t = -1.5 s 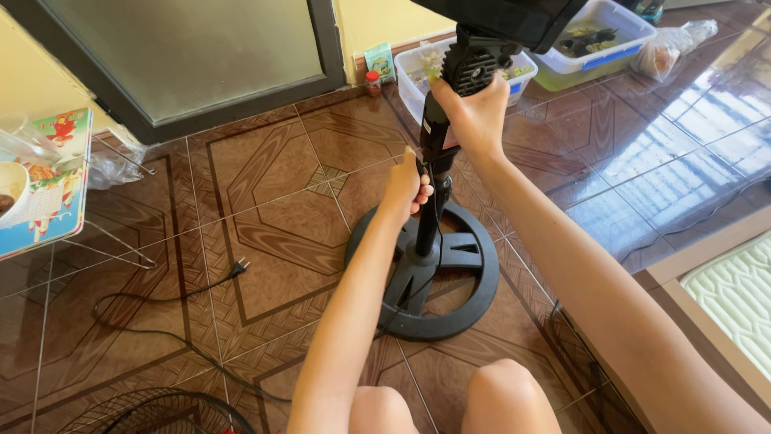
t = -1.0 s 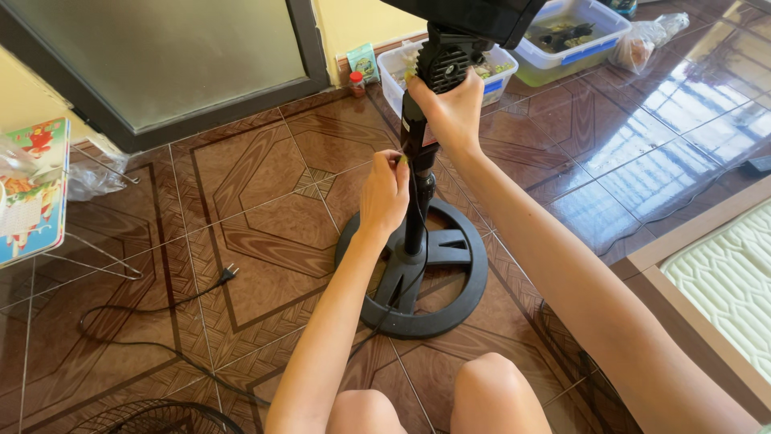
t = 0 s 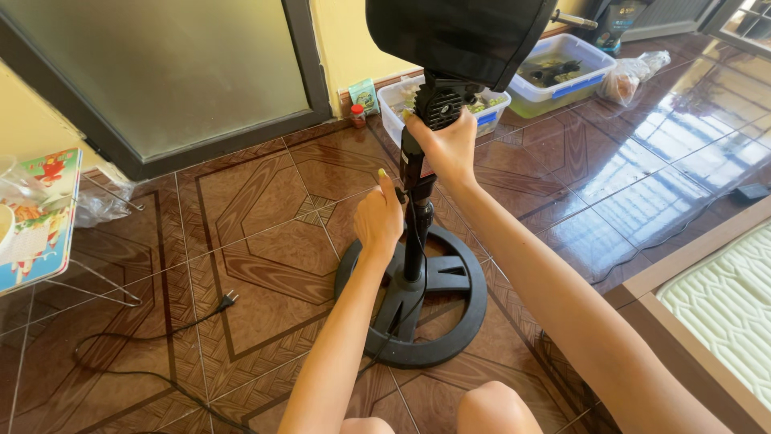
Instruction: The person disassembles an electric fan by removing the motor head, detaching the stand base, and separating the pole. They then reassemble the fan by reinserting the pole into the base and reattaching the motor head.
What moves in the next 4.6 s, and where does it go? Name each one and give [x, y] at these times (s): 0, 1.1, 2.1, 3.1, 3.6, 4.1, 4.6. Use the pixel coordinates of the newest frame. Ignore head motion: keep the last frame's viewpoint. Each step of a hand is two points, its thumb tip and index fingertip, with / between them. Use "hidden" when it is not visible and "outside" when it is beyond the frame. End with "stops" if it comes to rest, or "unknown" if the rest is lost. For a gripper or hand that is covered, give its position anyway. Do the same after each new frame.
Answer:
left hand: [385, 176]/[392, 200] [382, 174]/[401, 209] [404, 194]/[394, 186] [388, 180]/[400, 212] [406, 205]/[389, 189] [390, 186]/[403, 211] [352, 250]/[358, 268]

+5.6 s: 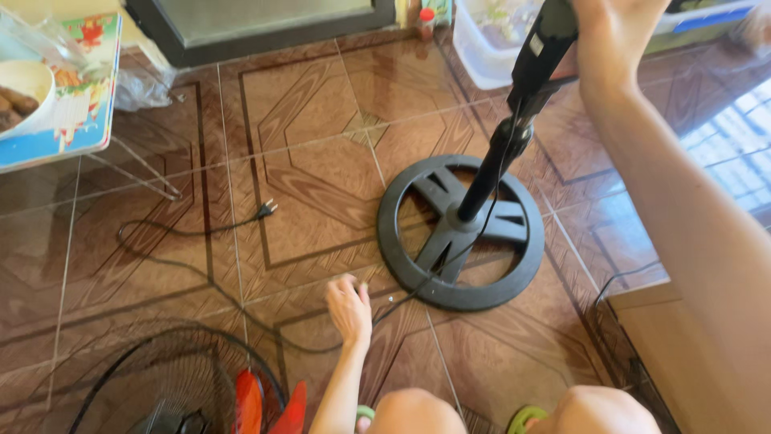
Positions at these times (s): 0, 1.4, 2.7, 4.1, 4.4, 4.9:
black fan motor head: [545, 42] outside outside outside outside outside
black fan pole with metal tip: [492, 171] [492, 171] [492, 171] [502, 149] stops
left hand: [363, 288]/[351, 283] [406, 274]/[395, 268] [490, 135]/[484, 103] [538, 126]/[522, 108] [542, 123]/[523, 103] [547, 125]/[526, 101]
right hand: outside/[588, 1] outside outside [576, 21]/outside [552, 13]/outside [548, 22]/[558, 4]

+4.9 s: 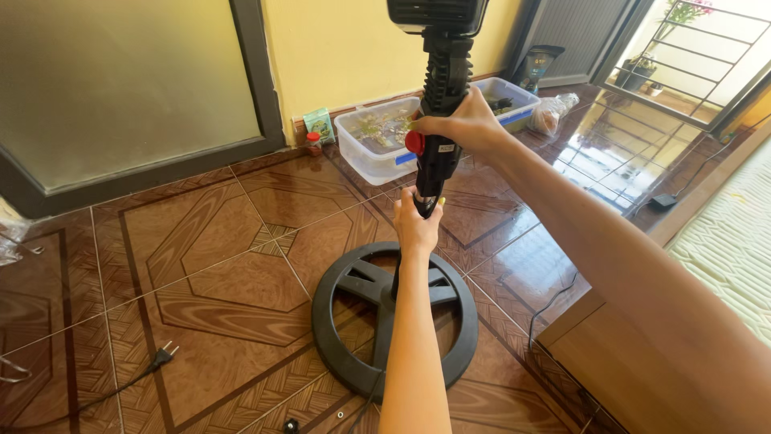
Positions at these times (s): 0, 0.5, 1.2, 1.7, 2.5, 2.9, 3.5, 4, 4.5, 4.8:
black fan motor head: [446, 66] [443, 71] [442, 65] [441, 45] [453, 46] [466, 60] [445, 73] [454, 69] [448, 47] [456, 35]
black fan pole with metal tip: [417, 229] [418, 227] [419, 227] [419, 229] [397, 235] [408, 235] [409, 239] [419, 254] [415, 236] [410, 235]
left hand: [442, 202]/[420, 188] [442, 203]/[420, 190] [441, 201]/[420, 191] [438, 203]/[420, 198] [437, 210]/[416, 193] [442, 210]/[422, 193] [439, 224]/[414, 204] [441, 263]/[397, 269] [438, 198]/[423, 199] [440, 201]/[427, 200]
right hand: [416, 127]/[419, 115] [419, 131]/[415, 116] [416, 119]/[429, 117] [412, 114]/[440, 103] [427, 139]/[417, 105] [437, 134]/[423, 99] [419, 126]/[429, 113] [445, 115]/[427, 107] [404, 138]/[457, 104] [437, 129]/[416, 95]

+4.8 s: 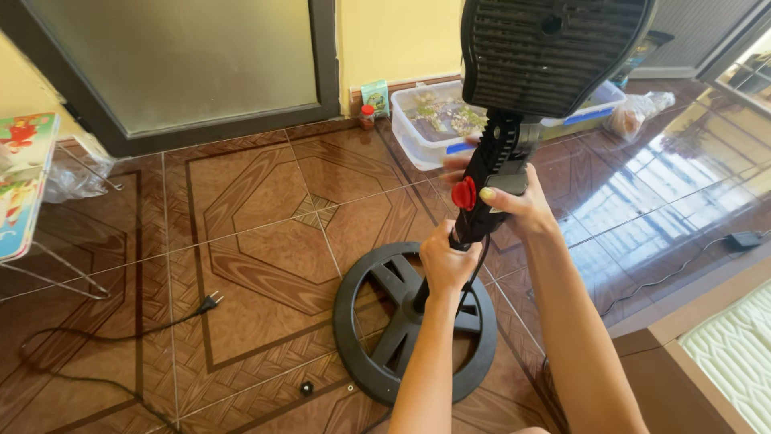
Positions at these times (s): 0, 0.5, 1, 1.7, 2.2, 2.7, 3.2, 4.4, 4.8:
black fan motor head: [530, 96] [548, 66] [519, 70] [524, 90] [376, 165] [254, 306] [242, 351] [270, 334] [283, 347]
black fan pole with metal tip: [440, 270] [440, 269] [439, 263] [447, 262] [432, 276] [432, 276] [432, 276] [432, 276] [463, 257]
left hand: [477, 237]/[465, 234] [478, 233]/[462, 222] [475, 231]/[462, 220] [478, 235]/[465, 229] [373, 245]/[376, 226] [240, 332]/[246, 305] [260, 386]/[261, 399] [315, 338]/[297, 317] [469, 285]/[443, 255]
right hand: [486, 193]/[474, 144] [478, 164]/[492, 163] [476, 156]/[481, 148] [508, 128]/[503, 106] [386, 254]/[403, 230] [310, 366]/[347, 331] [282, 396]/[313, 378] [333, 335]/[350, 324] [457, 261]/[492, 228]

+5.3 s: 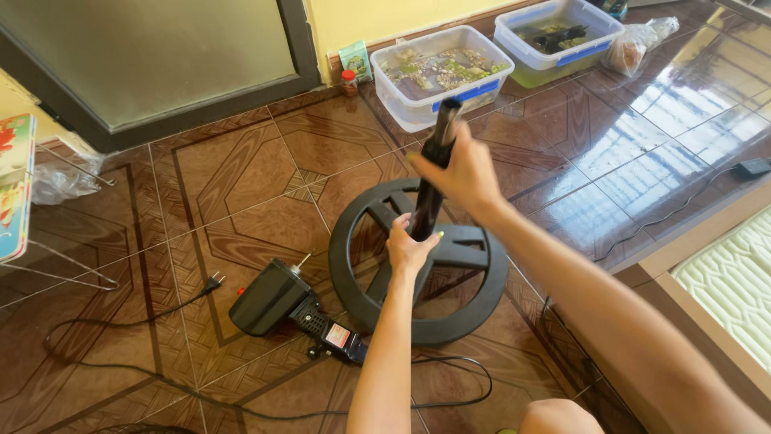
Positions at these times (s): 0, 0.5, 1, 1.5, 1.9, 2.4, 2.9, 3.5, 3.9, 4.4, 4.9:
round black fan base: [418, 262] [422, 238] [382, 129] [423, 165] [441, 160] [443, 196] [450, 174] [471, 183] [470, 189] stops
black fan pole with metal tip: [434, 171] [555, 112] [487, 180] [455, 253] [444, 255] [432, 258] hidden hidden hidden hidden hidden
black plastic locking nut: hidden hidden hidden [340, 167] [340, 167] [340, 167] [340, 167] [432, 155] [425, 158] [431, 162] [422, 163]
left hand: [436, 236]/[407, 218] [315, 202]/[330, 219] [410, 174]/[378, 164] [450, 231]/[437, 217] [461, 240]/[431, 209] [298, 206]/[303, 199] [347, 221]/[309, 187] [358, 227]/[320, 184] [349, 225]/[322, 181] [360, 225]/[326, 180] [355, 224]/[328, 179]
right hand: [415, 156]/[444, 140] [584, 46]/[592, 43] [535, 178]/[507, 201] [495, 131]/[467, 138] [544, 209]/[519, 170] [588, 238]/[544, 192] [532, 106]/[549, 103] [428, 158]/[464, 148] [434, 183]/[445, 156] [442, 170]/[479, 157] [442, 174]/[475, 150]

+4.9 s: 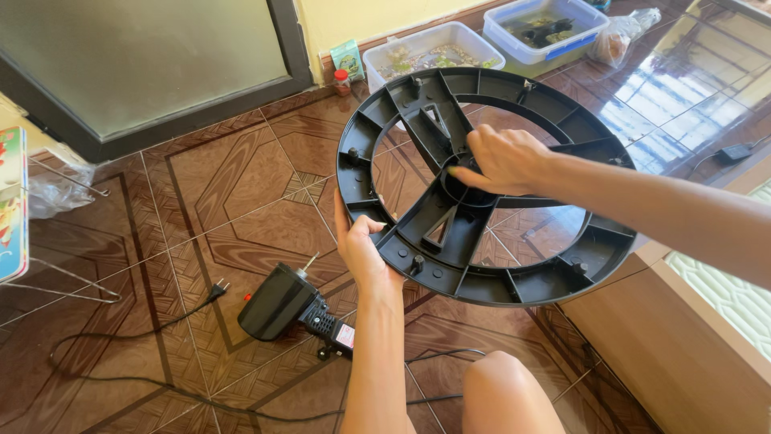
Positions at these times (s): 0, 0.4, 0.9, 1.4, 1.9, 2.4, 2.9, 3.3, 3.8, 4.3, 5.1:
round black fan base: [482, 187] [482, 187] [488, 191] [489, 188] [490, 188] [488, 187] [486, 186] [483, 186] [479, 181] [473, 181] [386, 111]
black plastic locking nut: [467, 165] [467, 171] [478, 175] [481, 168] [482, 168] [482, 166] [493, 151] [758, 191] [502, 328] [499, 336] [499, 336]
left hand: [377, 226]/[345, 182] [378, 227]/[343, 183] [384, 228]/[348, 182] [387, 230]/[348, 187] [386, 230]/[345, 186] [386, 230]/[344, 187] [382, 230]/[342, 186] [380, 231]/[342, 187] [374, 227]/[336, 186] [375, 228]/[335, 188] [273, 243]/[280, 224]
right hand: [456, 174]/[487, 149] [466, 191]/[461, 150] [456, 182]/[510, 178] [472, 189]/[474, 133] [485, 196]/[461, 155] [450, 179]/[496, 168] [503, 176]/[464, 134] outside/[759, 151] [485, 326]/[511, 314] [477, 246]/[491, 236] [472, 116]/[472, 92]

